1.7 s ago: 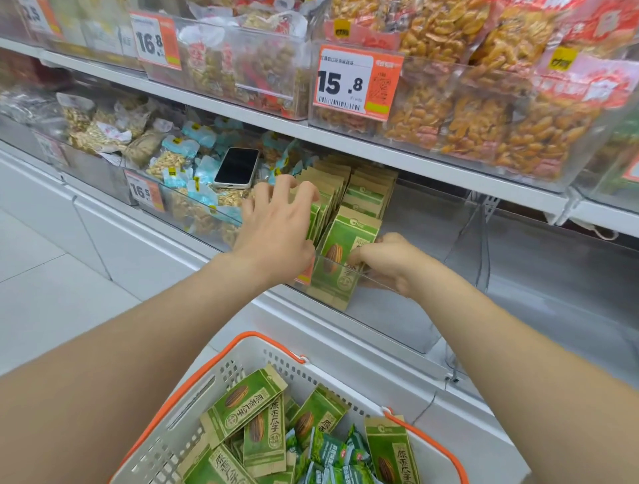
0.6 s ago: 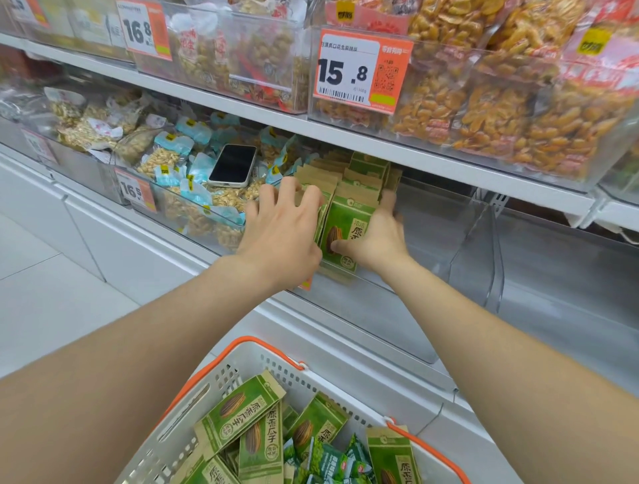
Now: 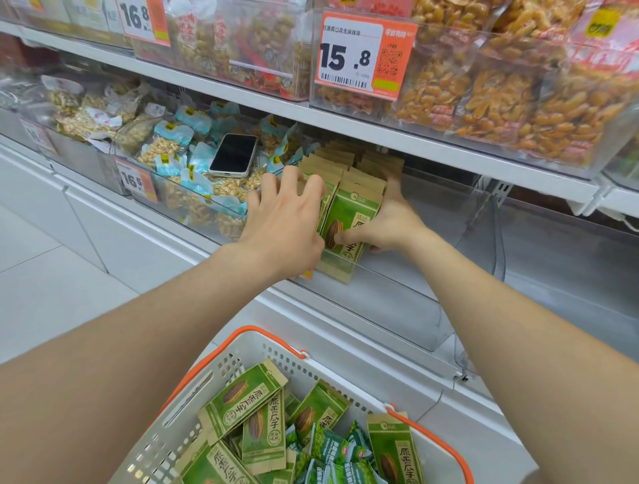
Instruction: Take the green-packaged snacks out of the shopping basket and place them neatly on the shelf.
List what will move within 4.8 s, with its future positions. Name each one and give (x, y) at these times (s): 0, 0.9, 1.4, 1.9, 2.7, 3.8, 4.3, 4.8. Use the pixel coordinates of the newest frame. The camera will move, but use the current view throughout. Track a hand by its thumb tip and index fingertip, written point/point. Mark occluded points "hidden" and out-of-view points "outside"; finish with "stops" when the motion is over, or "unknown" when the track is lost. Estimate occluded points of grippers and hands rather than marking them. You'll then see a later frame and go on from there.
green and tan sunflower seed packet: (216, 467) (216, 467) (216, 467) outside (313, 369) (365, 214) (351, 228) (342, 226)
left hand: (313, 234)/(316, 192) (305, 241)/(304, 181) (300, 364)/(297, 355) outside/(253, 464) (310, 338)/(296, 339) (352, 219)/(355, 219) (311, 231)/(292, 201) (313, 235)/(303, 221)
right hand: (329, 241)/(384, 165) (330, 251)/(357, 235) (326, 317)/(337, 324) (316, 453)/(320, 448) (345, 315)/(344, 295) (382, 201)/(377, 199) (356, 218)/(379, 245) (342, 216)/(365, 226)

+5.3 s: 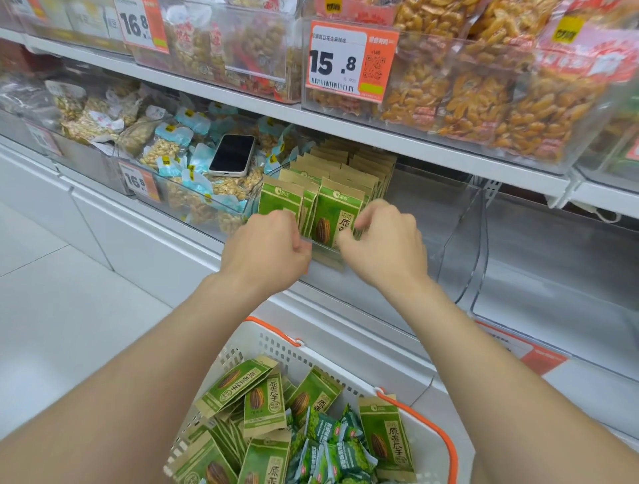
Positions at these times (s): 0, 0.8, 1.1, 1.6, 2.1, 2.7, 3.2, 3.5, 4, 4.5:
green and tan sunflower seed packet: (264, 404) hidden hidden (311, 362) (339, 312) (369, 210) (335, 235) (327, 231) (336, 241) (336, 241)
green and tan sunflower seed packet: (266, 462) (266, 462) (266, 462) (266, 462) (266, 462) (266, 462) (266, 462) (266, 462) (266, 462) outside
left hand: (302, 242)/(290, 246) (262, 421)/(283, 404) (261, 393)/(282, 379) (288, 326)/(295, 334) (327, 270)/(335, 289) (338, 238)/(321, 228) (286, 266)/(297, 231) (291, 265)/(298, 230) (295, 334)/(290, 331) (267, 450)/(296, 429)
right hand: (347, 230)/(355, 228) (320, 383)/(328, 390) (322, 378)/(321, 371) (341, 413)/(326, 335) (346, 295)/(373, 298) (391, 198)/(392, 194) (348, 218)/(359, 232) (338, 216)/(353, 214) (311, 341)/(315, 334) (323, 417)/(316, 412)

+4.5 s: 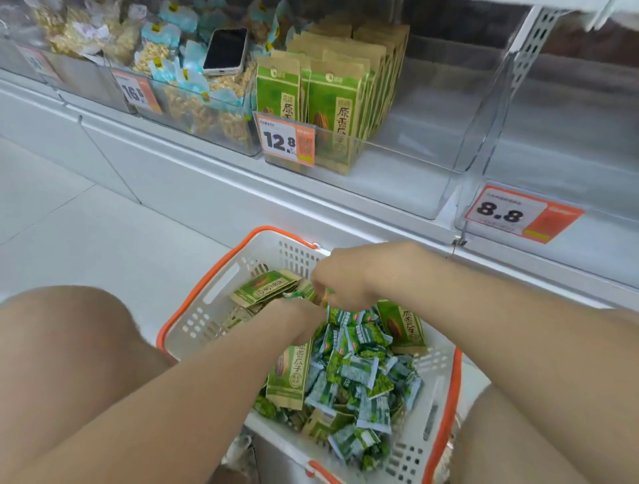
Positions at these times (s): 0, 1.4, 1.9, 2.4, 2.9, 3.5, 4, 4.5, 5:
green and tan sunflower seed packet: (290, 371) (345, 145) (337, 78) (322, 101) (317, 96) stops
green and tan sunflower seed packet: (265, 288) (265, 288) (265, 288) (265, 288) (265, 288) (276, 280) (297, 270) (319, 219) (337, 183)
left hand: (292, 327)/(318, 315) (335, 135)/(339, 139) (293, 160)/(302, 118) (281, 159)/(302, 113) (289, 221)/(293, 213) (254, 304)/(265, 285) (284, 249)/(289, 250) (278, 202)/(291, 203) (318, 141)/(341, 149)
right hand: (337, 292)/(331, 291) (359, 129)/(360, 130) (354, 89)/(362, 94) (330, 105)/(355, 111) (323, 261)/(335, 264) (322, 273)/(329, 278) (323, 249)/(324, 256) (349, 249)/(312, 212) (353, 131)/(363, 141)

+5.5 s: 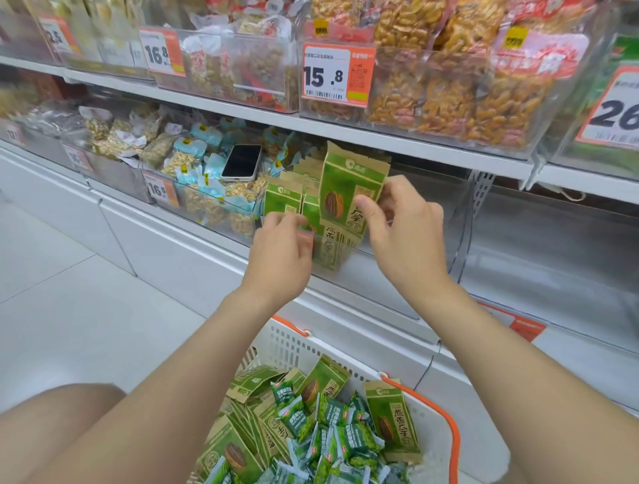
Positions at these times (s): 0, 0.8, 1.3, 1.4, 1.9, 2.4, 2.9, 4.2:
green and tan sunflower seed packet: (349, 195) (322, 231) stops
small green pea snack packet: hidden hidden hidden hidden hidden (367, 453) (436, 352) (472, 235)
left hand: (301, 242)/(304, 222) (290, 246)/(293, 224) (301, 252)/(303, 229) (314, 274)/(318, 263) (352, 467)/(359, 451) (356, 465)/(360, 460) (426, 379)/(427, 355) (460, 262)/(449, 256)
right hand: (361, 195)/(368, 196) (328, 229)/(352, 230) (349, 240)/(358, 258) (358, 256)/(357, 267) (412, 443)/(417, 457) (421, 449)/(419, 458) (433, 344)/(437, 342) (488, 230)/(507, 219)

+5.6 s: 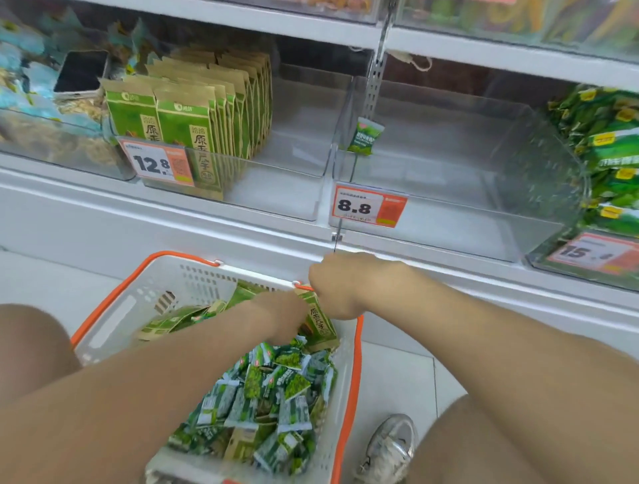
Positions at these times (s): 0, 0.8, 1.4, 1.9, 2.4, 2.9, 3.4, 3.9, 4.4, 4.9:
small green pea snack packet: hidden (312, 290) (325, 184) (373, 133) (368, 144) (367, 146) (356, 147) (362, 136) stops
left hand: (285, 321)/(285, 326) (319, 274)/(309, 278) (322, 210)/(310, 202) (340, 162)/(337, 129) (345, 156)/(335, 122) (346, 157)/(336, 126) (349, 157)/(335, 124) (302, 256)/(298, 260) (265, 353)/(308, 333) (303, 334)/(297, 324)
right hand: (329, 291)/(336, 294) (327, 271)/(324, 270) (332, 181)/(337, 180) (365, 128)/(370, 140) (375, 143)/(380, 141) (374, 142)/(392, 127) (366, 130)/(361, 138) (322, 233)/(345, 239) (335, 306)/(346, 314) (319, 294)/(319, 291)

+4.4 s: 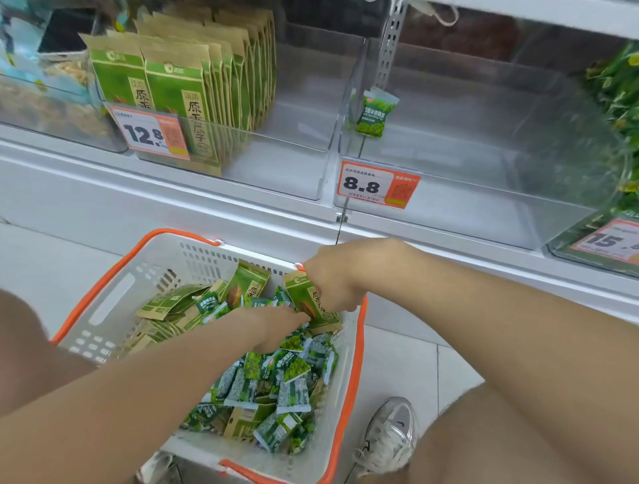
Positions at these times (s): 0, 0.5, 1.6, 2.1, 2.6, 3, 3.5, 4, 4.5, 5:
small green pea snack packet: hidden (300, 314) (387, 101) (370, 125) (370, 126) (366, 120) (370, 124) stops
small green pea snack packet: hidden hidden hidden hidden hidden hidden hidden hidden (304, 360) (318, 251)
left hand: (266, 335)/(310, 316) (304, 317)/(298, 307) (335, 116)/(335, 101) (351, 137)/(337, 110) (352, 135)/(332, 118) (358, 132)/(334, 123) (326, 139)/(311, 152) (295, 356)/(300, 351) (296, 372)/(308, 345) (311, 275)/(312, 236)
right hand: (337, 291)/(349, 299) (322, 277)/(321, 274) (389, 95)/(392, 110) (380, 123)/(388, 118) (376, 126)/(382, 120) (379, 136)/(375, 139) (397, 107)/(374, 108) (351, 297)/(350, 298) (330, 302)/(332, 305) (323, 275)/(326, 249)

